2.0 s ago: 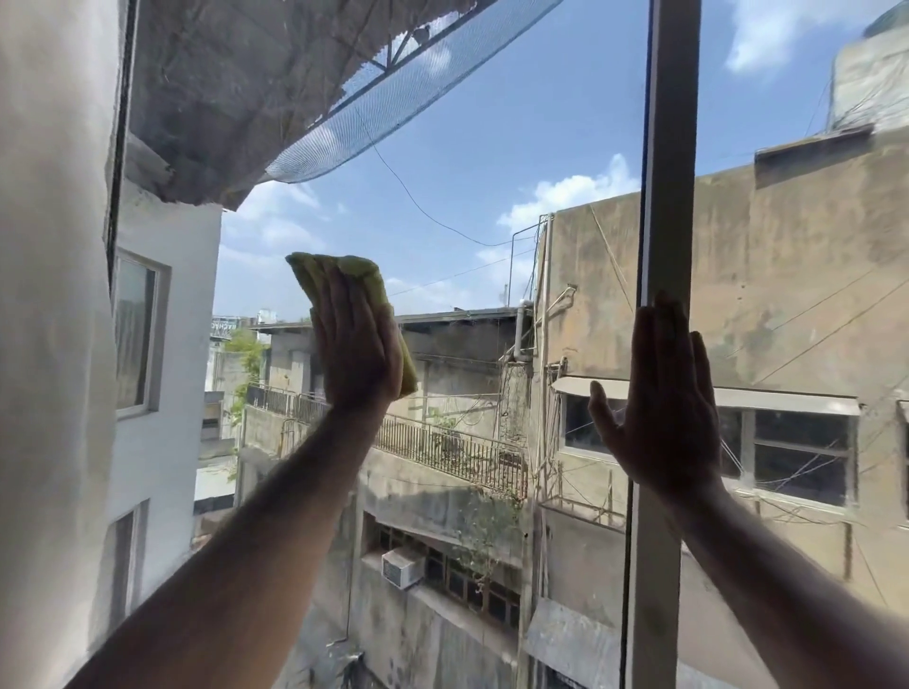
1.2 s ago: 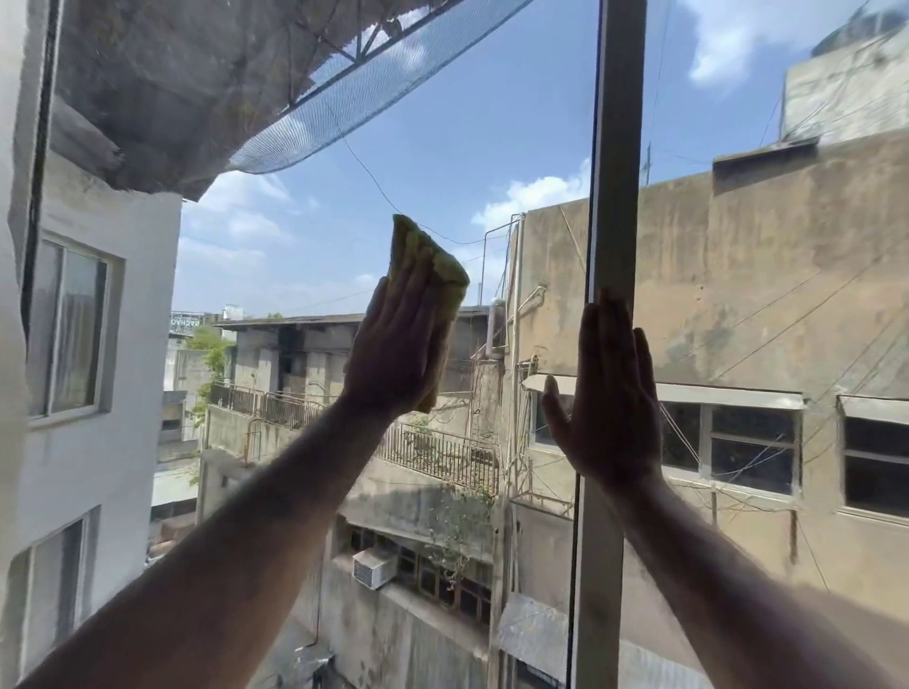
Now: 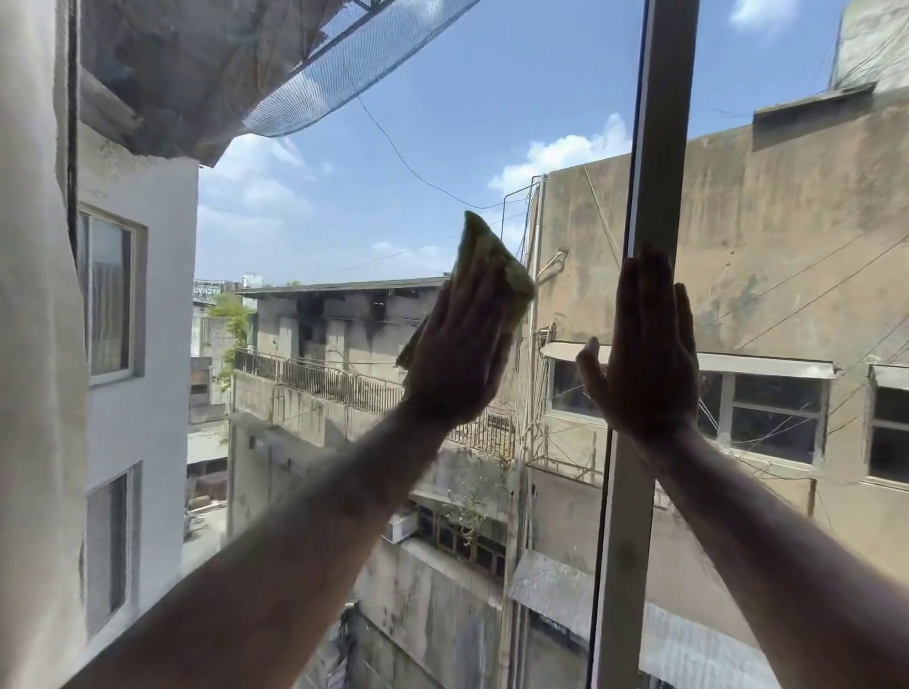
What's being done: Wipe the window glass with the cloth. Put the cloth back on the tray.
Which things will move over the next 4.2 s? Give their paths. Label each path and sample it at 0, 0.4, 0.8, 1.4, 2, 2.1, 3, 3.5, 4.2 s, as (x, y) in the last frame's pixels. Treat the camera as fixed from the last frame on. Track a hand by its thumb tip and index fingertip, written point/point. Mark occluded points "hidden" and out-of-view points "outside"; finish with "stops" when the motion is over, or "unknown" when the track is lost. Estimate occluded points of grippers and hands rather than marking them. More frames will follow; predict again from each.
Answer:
folded green cloth: (474, 305) (315, 299) (424, 388) (441, 368) (466, 325) (465, 336) (493, 363) (483, 521) outside
left hand: (499, 318)/(499, 261) (337, 271)/(285, 241) (446, 419)/(455, 369) (457, 403)/(469, 355) (496, 344)/(478, 288) (489, 355)/(480, 300) (459, 299)/(478, 277) (412, 466)/(395, 458) outside
right hand: (598, 339)/(646, 261) (593, 337)/(646, 261) (600, 331)/(646, 258) (602, 331)/(647, 261) (603, 342)/(645, 264) (603, 342)/(645, 264) (568, 348)/(617, 273) (551, 545)/(549, 541) outside

